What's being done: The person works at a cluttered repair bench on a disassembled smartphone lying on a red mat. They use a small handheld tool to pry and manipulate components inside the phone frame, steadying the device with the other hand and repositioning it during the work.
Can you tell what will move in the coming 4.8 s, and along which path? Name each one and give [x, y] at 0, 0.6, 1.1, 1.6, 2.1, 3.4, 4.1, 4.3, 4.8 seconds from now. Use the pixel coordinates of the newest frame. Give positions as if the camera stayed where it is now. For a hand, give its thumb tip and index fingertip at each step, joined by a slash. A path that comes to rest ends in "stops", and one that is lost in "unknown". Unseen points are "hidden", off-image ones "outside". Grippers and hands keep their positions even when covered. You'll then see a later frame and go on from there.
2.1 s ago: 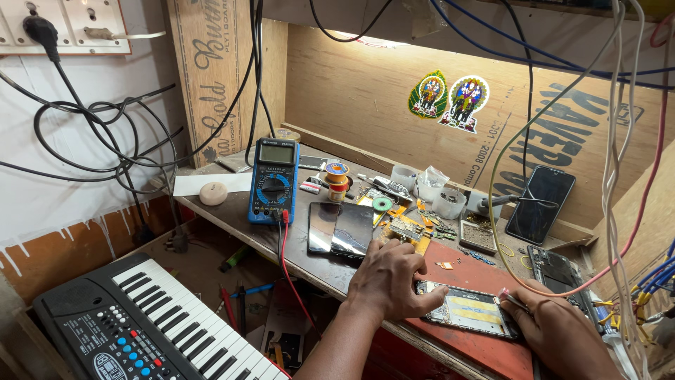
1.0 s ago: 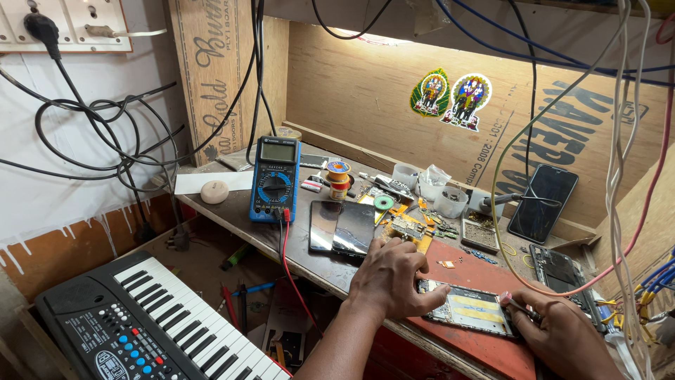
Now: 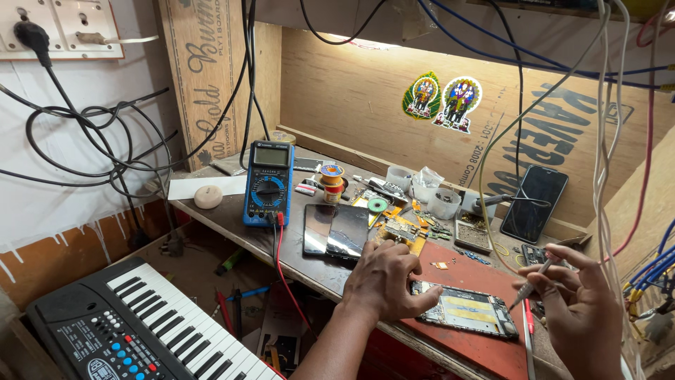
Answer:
small silver precision screwdriver: [530, 283] [524, 276] [516, 270] [513, 273] [514, 275] [503, 275] [515, 274] [536, 273] [541, 275]
left hand: [436, 293]/[410, 284] [436, 294]/[410, 284] [437, 294]/[411, 284] [438, 295]/[411, 283] [438, 295]/[412, 284] [437, 295]/[411, 284] [439, 296]/[412, 282] [436, 296]/[410, 285] [429, 314]/[410, 283]
right hand: [539, 275]/[551, 252] [539, 272]/[548, 244] [522, 273]/[534, 239] [512, 273]/[526, 234] [509, 273]/[530, 239] [501, 275]/[506, 241] [514, 274]/[530, 239] [535, 271]/[562, 237] [540, 273]/[555, 246]

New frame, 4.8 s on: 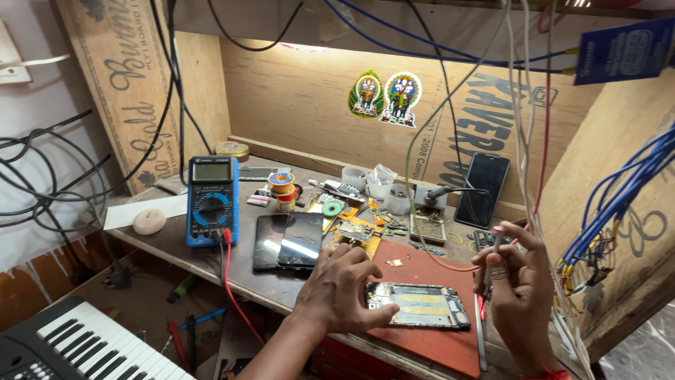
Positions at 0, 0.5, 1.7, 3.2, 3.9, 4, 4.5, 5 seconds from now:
small silver precision screwdriver: [493, 259] [491, 267] [417, 257] [409, 251] [500, 308] [506, 315] [491, 325] [495, 319]
left hand: [392, 312]/[372, 282] [392, 307]/[373, 280] [401, 295]/[376, 280] [397, 293]/[373, 281] stops
right hand: [492, 257]/[502, 228] [492, 280]/[503, 255] [413, 260]/[415, 253] [409, 257]/[415, 253] [484, 309]/[490, 300] [490, 318]/[494, 305] [477, 323]/[480, 311] [480, 320]/[482, 312]

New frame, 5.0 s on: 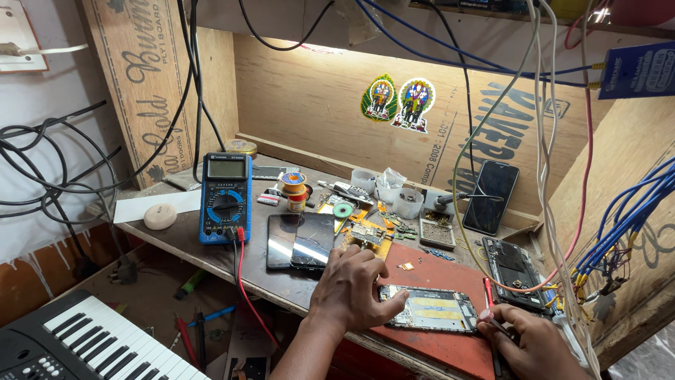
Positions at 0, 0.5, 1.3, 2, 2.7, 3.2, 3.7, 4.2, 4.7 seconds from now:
small silver precision screwdriver: [498, 325] [496, 324] [547, 332] [525, 302] [513, 300] [511, 301] [497, 294] [496, 294] [487, 298]
left hand: [405, 295]/[380, 286] [404, 296]/[379, 287] [405, 296]/[380, 286] [402, 297]/[377, 287] [404, 297]/[378, 287] [404, 296]/[377, 287] [404, 296]/[378, 288] [408, 317]/[384, 289] [402, 320]/[381, 290]
right hand: [483, 326]/[485, 318] [481, 324]/[484, 319] [545, 333]/[549, 302] [519, 315]/[558, 280] [504, 312]/[540, 275] [501, 311]/[533, 276] [492, 308]/[512, 271] [496, 307]/[512, 272] [481, 310]/[497, 273]

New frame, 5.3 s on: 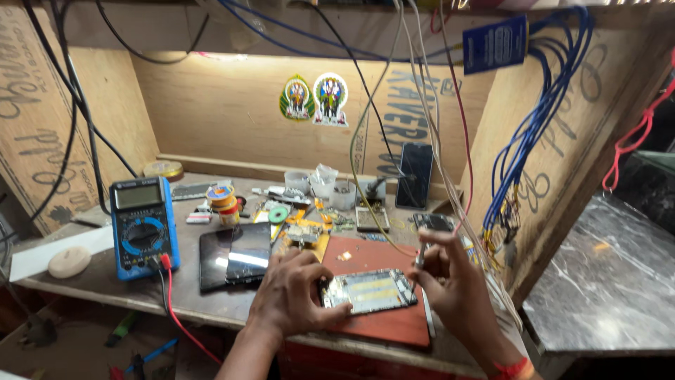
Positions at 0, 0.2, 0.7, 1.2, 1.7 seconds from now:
small silver precision screwdriver: [420, 259] [416, 259] [413, 263] [415, 263] [453, 238]
right hand: [412, 271]/[423, 233] [410, 269]/[417, 230] [416, 273]/[415, 235] [414, 275]/[417, 239] [447, 248]/[445, 224]

